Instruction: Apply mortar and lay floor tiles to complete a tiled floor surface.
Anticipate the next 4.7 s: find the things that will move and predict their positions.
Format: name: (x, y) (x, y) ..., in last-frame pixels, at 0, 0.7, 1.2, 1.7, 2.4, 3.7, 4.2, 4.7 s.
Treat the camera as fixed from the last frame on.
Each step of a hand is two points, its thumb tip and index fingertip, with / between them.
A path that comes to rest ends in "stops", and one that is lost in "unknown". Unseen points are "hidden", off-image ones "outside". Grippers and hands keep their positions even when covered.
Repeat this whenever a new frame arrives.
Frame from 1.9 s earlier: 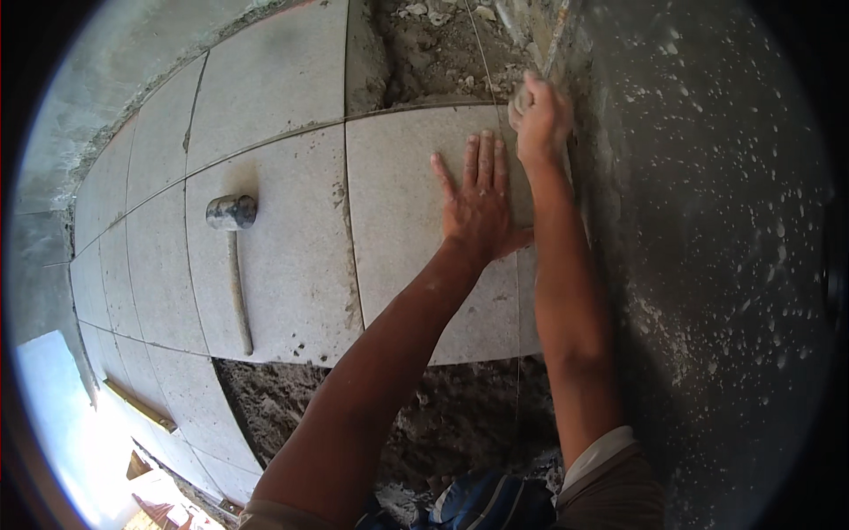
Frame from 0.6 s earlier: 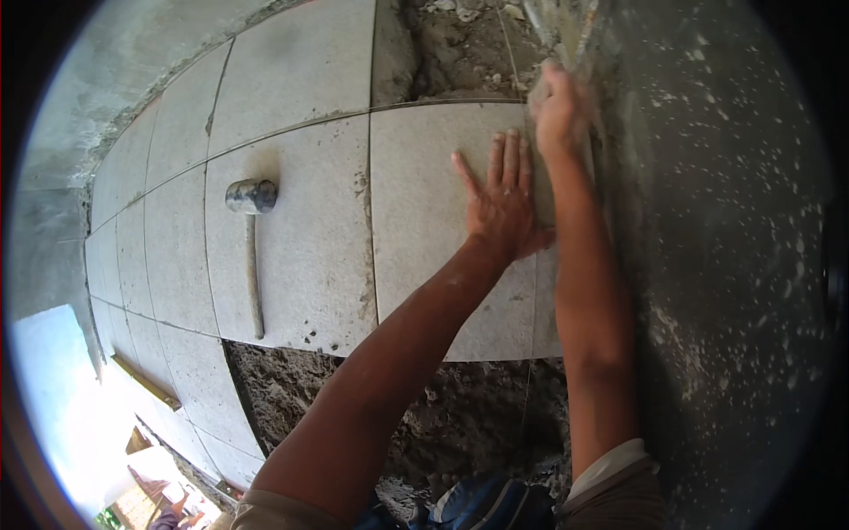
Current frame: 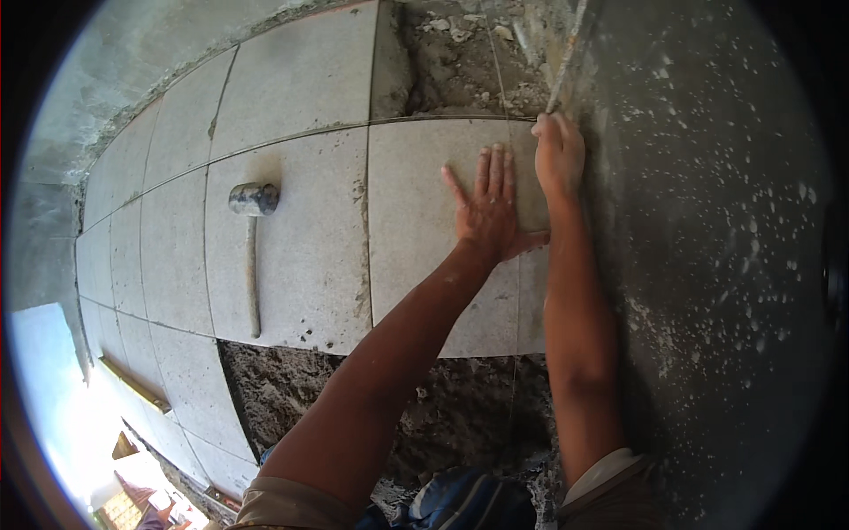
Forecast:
left hand: (545, 238)/(510, 158) (536, 232)/(513, 161) (427, 339)/(398, 278) (371, 357)/(364, 333) (377, 342)/(378, 324) (376, 353)/(377, 336) (375, 352)/(375, 335) (374, 346)/(373, 327)
right hand: (541, 119)/(535, 133) (517, 163)/(537, 138) (538, 200)/(550, 175) (506, 359)/(535, 331) (520, 354)/(544, 328) (490, 196)/(530, 160) (484, 227)/(521, 190) (492, 273)/(525, 237)

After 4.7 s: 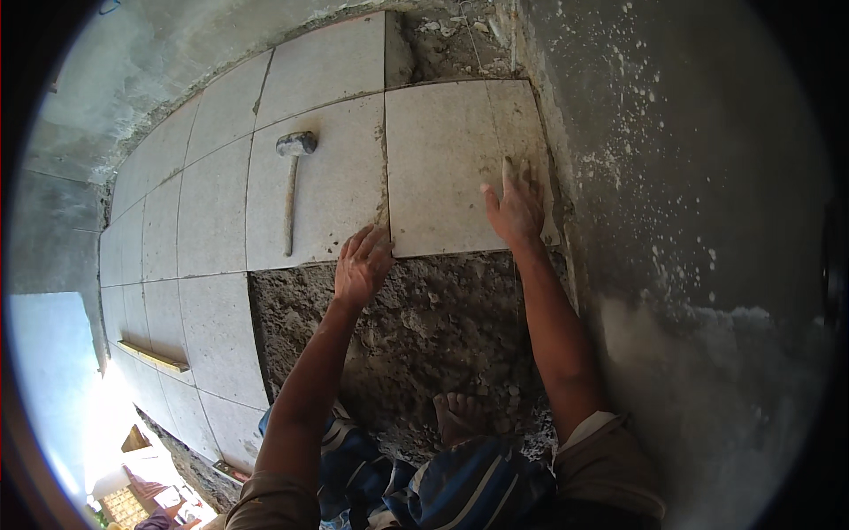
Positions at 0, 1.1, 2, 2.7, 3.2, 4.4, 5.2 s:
left hand: (390, 261)/(390, 241) outside outside outside unknown
right hand: (486, 191)/(509, 163) (491, 479)/(512, 453) unknown

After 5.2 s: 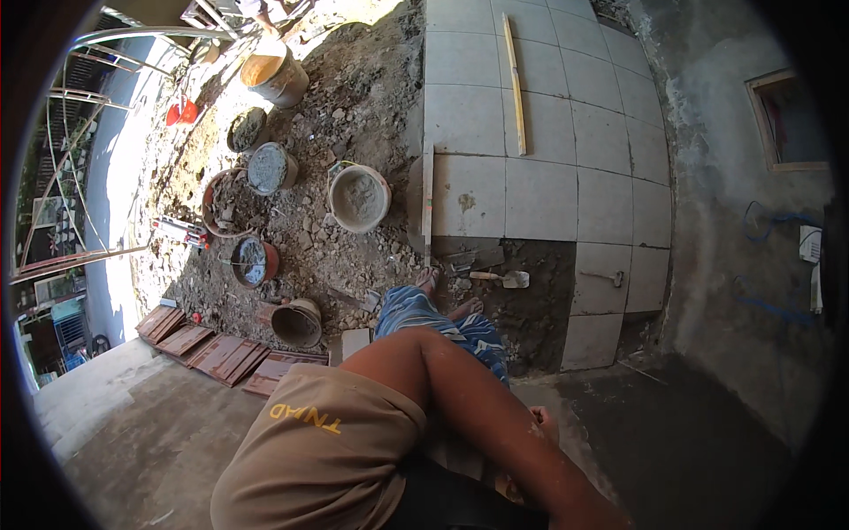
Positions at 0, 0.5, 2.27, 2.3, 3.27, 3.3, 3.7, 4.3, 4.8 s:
left hand: outside outside (559, 315)/(569, 319) stops
right hand: (527, 412)/(527, 413) (487, 437)/(489, 437) (605, 353)/(610, 359) stops

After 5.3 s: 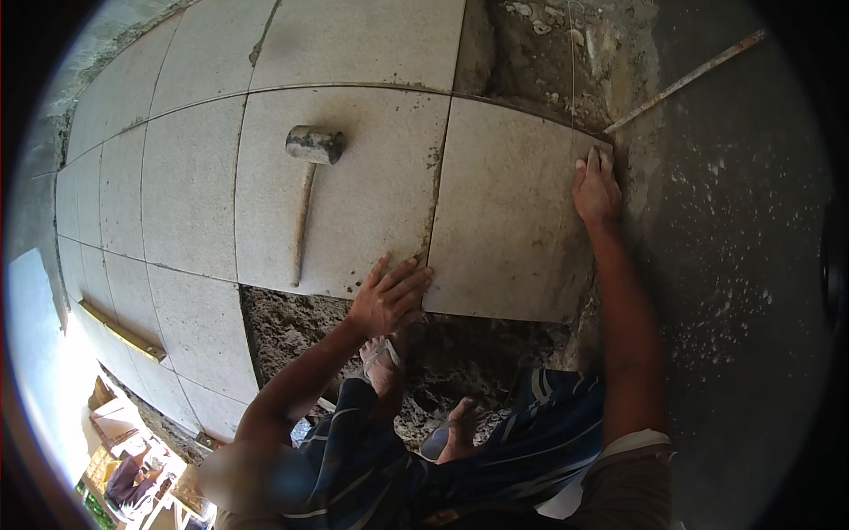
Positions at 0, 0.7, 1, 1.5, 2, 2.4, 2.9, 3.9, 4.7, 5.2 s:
left hand: (420, 314)/(428, 280) (352, 511)/(333, 497) outside outside outside outside outside (197, 510)/(198, 506) (195, 477)/(200, 472) (195, 492)/(191, 483)
right hand: (580, 161)/(594, 145) (527, 524)/(537, 506) outside outside outside outside outside (185, 513)/(187, 509) (200, 484)/(200, 477) (194, 491)/(196, 487)

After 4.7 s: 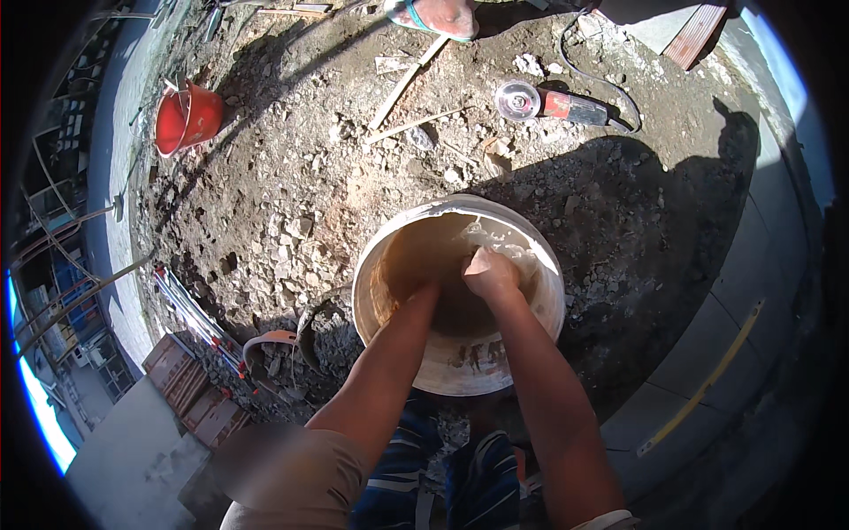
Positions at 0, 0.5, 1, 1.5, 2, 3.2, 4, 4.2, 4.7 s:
left hand: (481, 244)/(476, 241) (457, 264)/(492, 268) (416, 280)/(448, 279) (405, 328)/(401, 290) (482, 459)/(482, 437) outside outside outside outside
right hand: (465, 265)/(478, 259) (459, 260)/(464, 258) (398, 333)/(432, 303) (494, 499)/(488, 502) outside outside outside outside outside

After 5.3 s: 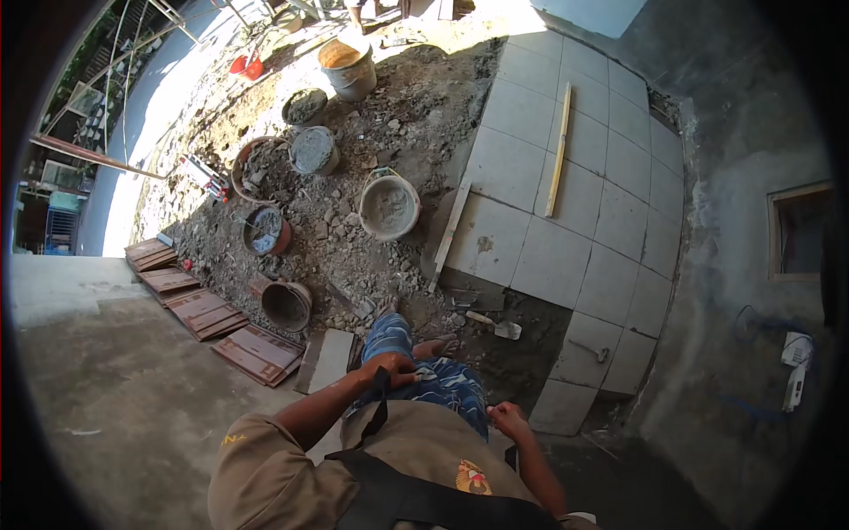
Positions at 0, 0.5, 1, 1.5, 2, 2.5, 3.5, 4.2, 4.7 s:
silver spirit level with red markings: (450, 235) (450, 235) (450, 235) (450, 235) (450, 235) (459, 222) (468, 210) stops
wooden-handled mortar trowel: (496, 325) (496, 325) (496, 325) (496, 325) (496, 325) (496, 325) (496, 325) (500, 328) (520, 321)
left hand: (414, 379)/(410, 374) (369, 363)/(364, 362) (353, 340)/(346, 335) (341, 374)/(329, 372) (421, 304)/(424, 293) (411, 307)/(421, 290) (409, 313)/(424, 298) stops
right hand: (487, 410)/(494, 416) (434, 415)/(441, 420) (385, 429)/(385, 428) (396, 456)/(400, 455) (437, 265)/(453, 263) (451, 249)/(461, 245) (484, 329)/(481, 338) (498, 326)/(494, 329) (510, 330)/(513, 339)

